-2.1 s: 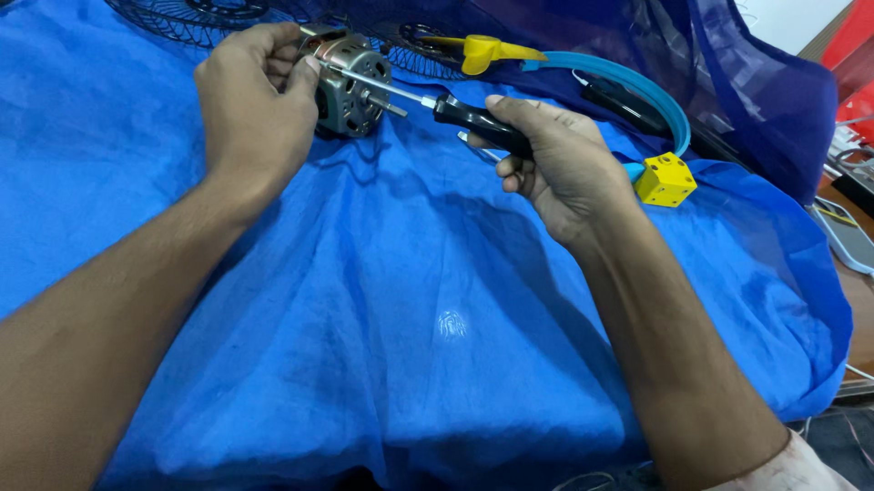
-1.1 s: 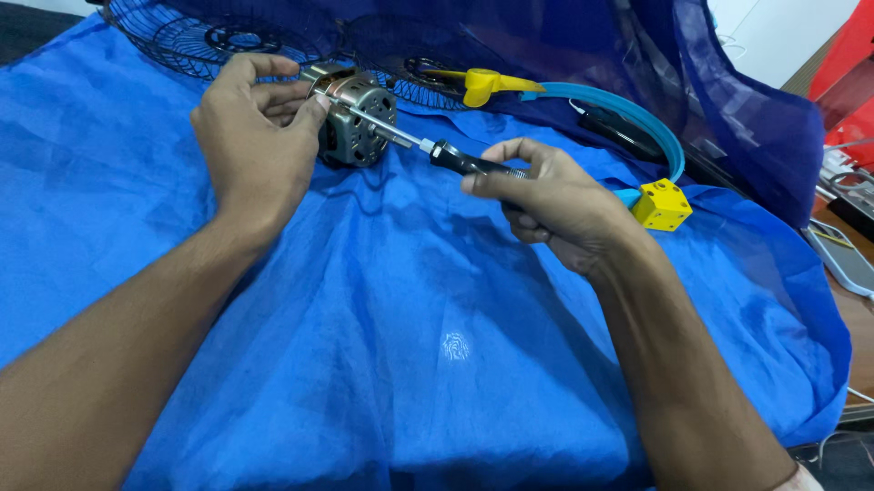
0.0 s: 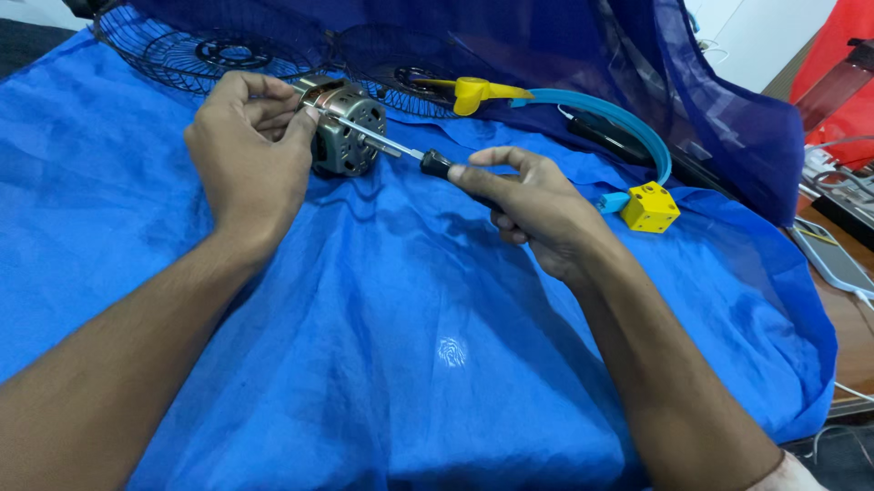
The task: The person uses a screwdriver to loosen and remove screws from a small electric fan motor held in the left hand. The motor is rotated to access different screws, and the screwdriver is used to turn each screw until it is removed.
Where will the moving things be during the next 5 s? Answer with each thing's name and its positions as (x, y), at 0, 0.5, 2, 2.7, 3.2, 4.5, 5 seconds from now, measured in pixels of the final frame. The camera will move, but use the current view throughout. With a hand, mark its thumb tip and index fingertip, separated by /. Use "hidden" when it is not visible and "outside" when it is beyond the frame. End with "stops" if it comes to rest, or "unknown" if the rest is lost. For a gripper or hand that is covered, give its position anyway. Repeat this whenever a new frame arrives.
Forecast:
right hand: (458, 178)/(470, 174) (455, 187)/(475, 173) (465, 171)/(465, 180) (469, 164)/(456, 166) (452, 195)/(464, 162) (456, 192)/(465, 173) (474, 166)/(474, 170)

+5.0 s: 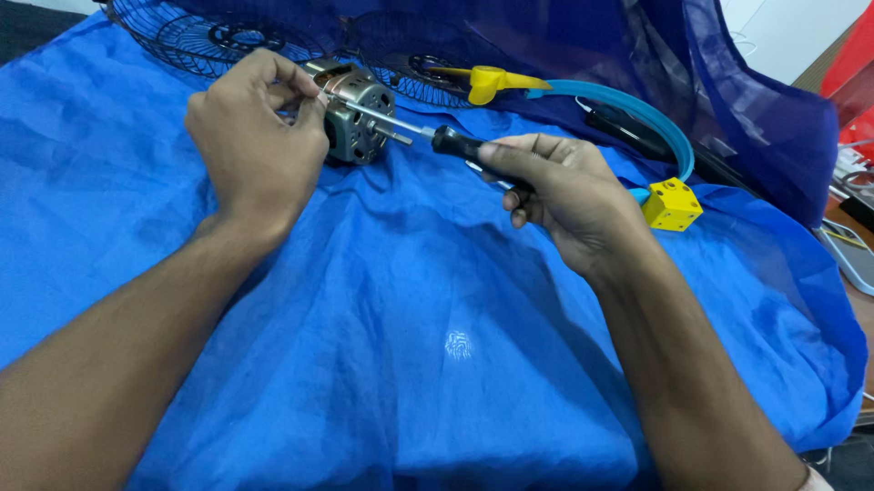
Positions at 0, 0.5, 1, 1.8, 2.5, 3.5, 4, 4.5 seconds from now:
left hand: (310, 97)/(305, 91) (305, 104)/(306, 100) (309, 106)/(287, 112) (308, 99)/(283, 112) (324, 94)/(277, 91) (308, 89)/(262, 85) (314, 96)/(302, 76) (315, 89)/(305, 75)
right hand: (490, 157)/(490, 161) (475, 148)/(481, 173) (489, 134)/(489, 170) (478, 180)/(486, 162) (468, 181)/(477, 166) (481, 154)/(495, 140) (484, 153)/(495, 137) (492, 121)/(493, 151)

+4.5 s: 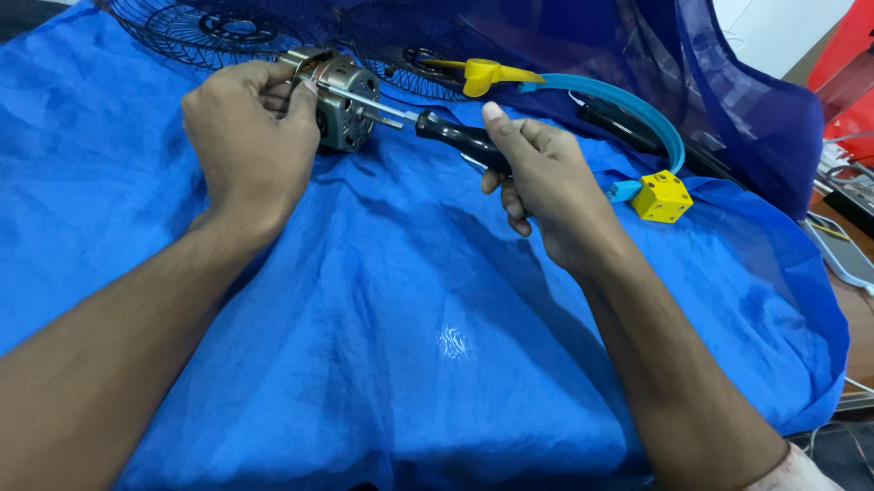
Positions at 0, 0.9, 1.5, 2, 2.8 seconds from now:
black-handled screwdriver: (432, 125) (438, 113) (447, 113) (445, 116) (437, 115)
right hand: (483, 115)/(484, 146) (494, 111)/(536, 92) (511, 96)/(532, 103) (518, 107)/(524, 118) (509, 104)/(510, 139)

